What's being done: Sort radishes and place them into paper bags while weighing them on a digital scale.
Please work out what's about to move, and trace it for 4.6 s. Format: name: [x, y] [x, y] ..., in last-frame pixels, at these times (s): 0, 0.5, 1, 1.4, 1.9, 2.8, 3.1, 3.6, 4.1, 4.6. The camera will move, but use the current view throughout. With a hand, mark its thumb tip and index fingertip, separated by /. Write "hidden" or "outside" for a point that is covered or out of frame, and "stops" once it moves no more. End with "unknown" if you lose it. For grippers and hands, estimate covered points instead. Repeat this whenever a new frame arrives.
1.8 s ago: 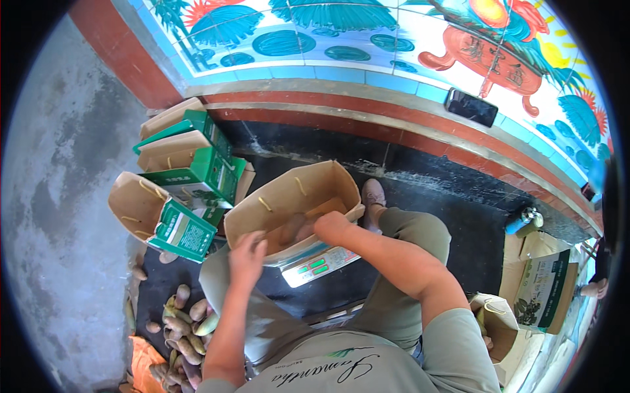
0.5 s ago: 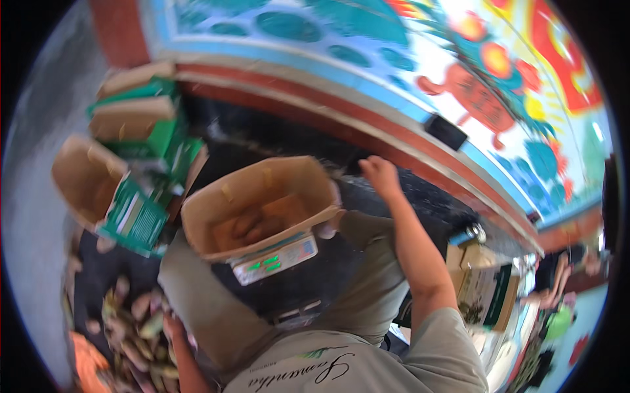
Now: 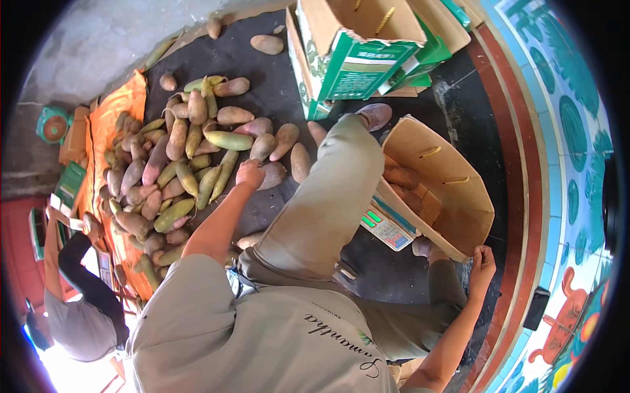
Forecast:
grey-brown radish: [263, 147] [260, 149] [256, 151] [266, 126] [423, 150] [402, 188] stops
plump tan radish: hidden hidden hidden hidden hidden hidden hidden [196, 208] [206, 208] [231, 220]
left hand: [265, 173]/[261, 164] [272, 154]/[273, 134] [262, 163]/[265, 146] [265, 139]/[249, 109] [417, 160]/[436, 122] [263, 142]/[261, 136] [253, 180]/[250, 177] [256, 197]/[255, 193] [227, 208]/[218, 194] [239, 238]/[219, 224]
right hand: [480, 249]/[478, 252] [441, 246]/[448, 241] [435, 243]/[444, 237] [429, 241]/[439, 241] [420, 229]/[428, 226] [432, 236]/[439, 236] [435, 237]/[441, 233] stops

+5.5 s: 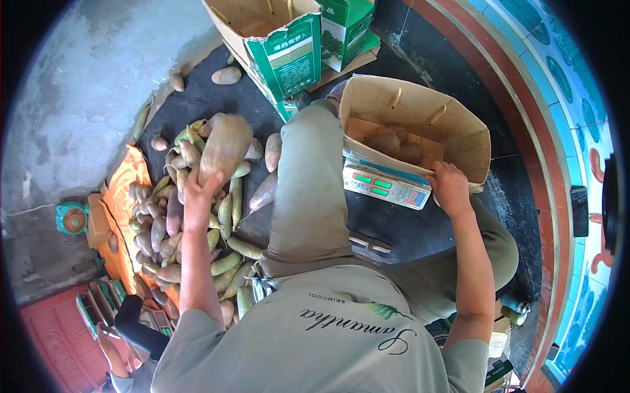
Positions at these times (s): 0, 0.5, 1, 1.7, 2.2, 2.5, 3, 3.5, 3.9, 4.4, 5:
plump tan radish: [225, 147] [378, 112] [368, 114] stops
long pinkish-brown radish: [279, 246] [279, 246] [279, 246] [279, 246] [292, 246] [292, 248] [297, 239] [265, 204] [220, 151] [396, 116] [438, 146]
left hand: [226, 174]/[218, 171] [377, 115]/[366, 89] [329, 98]/[325, 77] [280, 251]/[274, 239] [300, 263]/[294, 243] [300, 266]/[290, 250] [310, 248]/[301, 252] [288, 234]/[287, 240] [226, 175]/[214, 169] [391, 134]/[375, 98] [376, 124]/[382, 105]
right hand: [432, 179]/[439, 173] [428, 175]/[434, 170] [428, 174]/[433, 170] [437, 175]/[439, 167] [440, 176]/[441, 169] [437, 175]/[437, 167] [438, 177]/[439, 171] [431, 178]/[434, 170] [422, 179]/[426, 173] [421, 174]/[419, 171] [419, 176]/[418, 174]

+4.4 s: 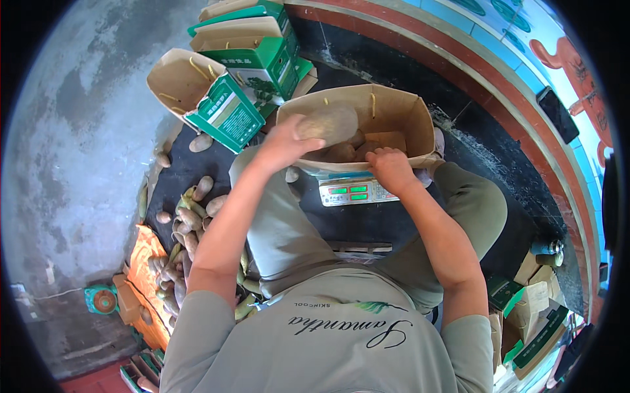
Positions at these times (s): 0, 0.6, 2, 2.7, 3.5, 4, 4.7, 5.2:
long pinkish-brown radish: [328, 125] [391, 132] stops
long green radish: [232, 262] [232, 262] [232, 262] [232, 258] [203, 218] [310, 115] [351, 140] [351, 140]
left hand: [323, 143]/[304, 119] [307, 140]/[307, 122] [253, 269]/[241, 262] [251, 259]/[249, 254] [205, 227]/[191, 218] [277, 119]/[265, 106] [226, 216]/[224, 212] [277, 272]/[272, 265]
right hand: [378, 165]/[377, 163] [377, 168]/[376, 166] [386, 165]/[386, 158] [390, 167]/[388, 159] [382, 171]/[384, 162] [376, 171]/[379, 163] [377, 172]/[378, 164] [389, 169]/[388, 156]

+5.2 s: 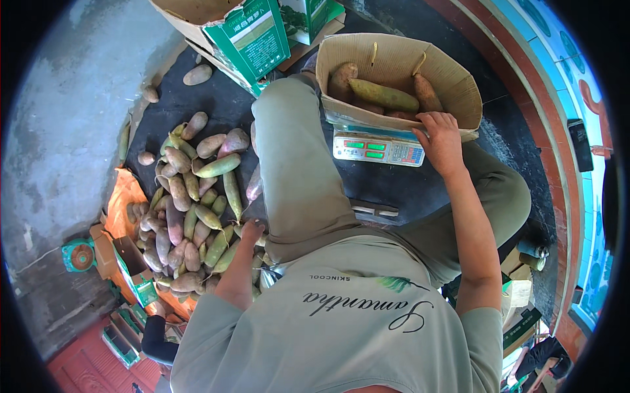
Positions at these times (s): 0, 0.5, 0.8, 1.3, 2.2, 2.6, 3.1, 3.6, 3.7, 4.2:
brown paper bag with yellow handles and blue-green print: [399, 86] [401, 80] [393, 83] [382, 86] [379, 81] [377, 74] [356, 72] [387, 76] [407, 86] [477, 187]
plump tan radish: [342, 81] [342, 81] [342, 81] [342, 81] [342, 81] [342, 81] [341, 74] [382, 67] [411, 68] [502, 163]
long pinkish-brown radish: [426, 94] [426, 94] [426, 94] [426, 94] [426, 94] [426, 94] [416, 90] [442, 118] [456, 135] [490, 238]
long green radish: [383, 95] [383, 95] [383, 95] [383, 95] [383, 95] [383, 95] [378, 91] [407, 98] [427, 106] [491, 200]
left hand: [265, 226]/[258, 219] [269, 231]/[258, 222] [254, 231]/[245, 225] [248, 213]/[243, 208] [233, 121]/[229, 104] [353, 110]/[355, 89] [332, 112]/[334, 107] [363, 85]/[368, 82] [393, 81]/[399, 75] [494, 185]/[500, 181]
right hand: [419, 132]/[422, 119] [420, 131]/[421, 114] [413, 132]/[417, 117] [407, 134]/[414, 126] [458, 107]/[462, 100] [461, 98]/[464, 96] [430, 63]/[432, 57] [467, 104]/[468, 102] [486, 128]/[487, 128] [512, 250]/[512, 253]

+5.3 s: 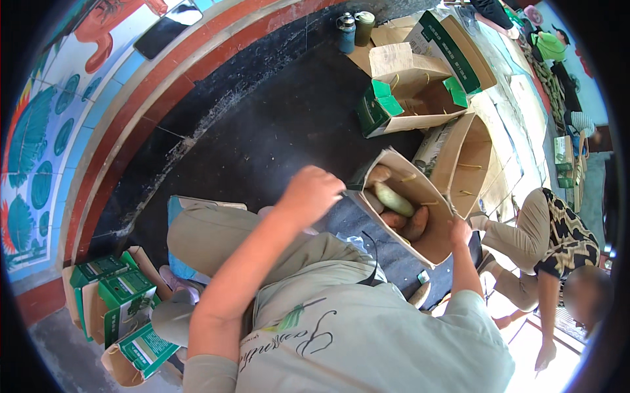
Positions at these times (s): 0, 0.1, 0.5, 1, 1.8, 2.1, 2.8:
brown paper bag with yellow handles and blue-green print: [406, 206] [409, 215] [419, 216] [419, 216] [419, 216] [419, 216] hidden
plump tan radish: [377, 175] [391, 183] [413, 190] [413, 190] [413, 190] hidden hidden
long pinkish-brown radish: [416, 223] [420, 232] [431, 241] [431, 241] hidden hidden hidden
long green radish: [394, 199] [405, 207] [420, 222] [420, 222] [420, 222] hidden hidden
green paper bag with yellow handles: [458, 162] [458, 162] [467, 164] [457, 149] [419, 130] [341, 106] [324, 103]
carton bag with green top flaps: [411, 96] [411, 96] [411, 96] [411, 96] [370, 94] [284, 81] [268, 79]
left hand: [337, 200]/[338, 191] [303, 191]/[306, 179] [140, 254]/[138, 244] [139, 293]/[136, 287] [150, 324]/[147, 319] [154, 318]/[151, 314] [146, 321]/[142, 318]
right hand: [452, 222]/[457, 221] [457, 233]/[462, 233] [482, 205]/[486, 203] [454, 134]/[456, 138] [384, 113]/[385, 113] [289, 101]/[297, 107] [456, 81]/[466, 73]

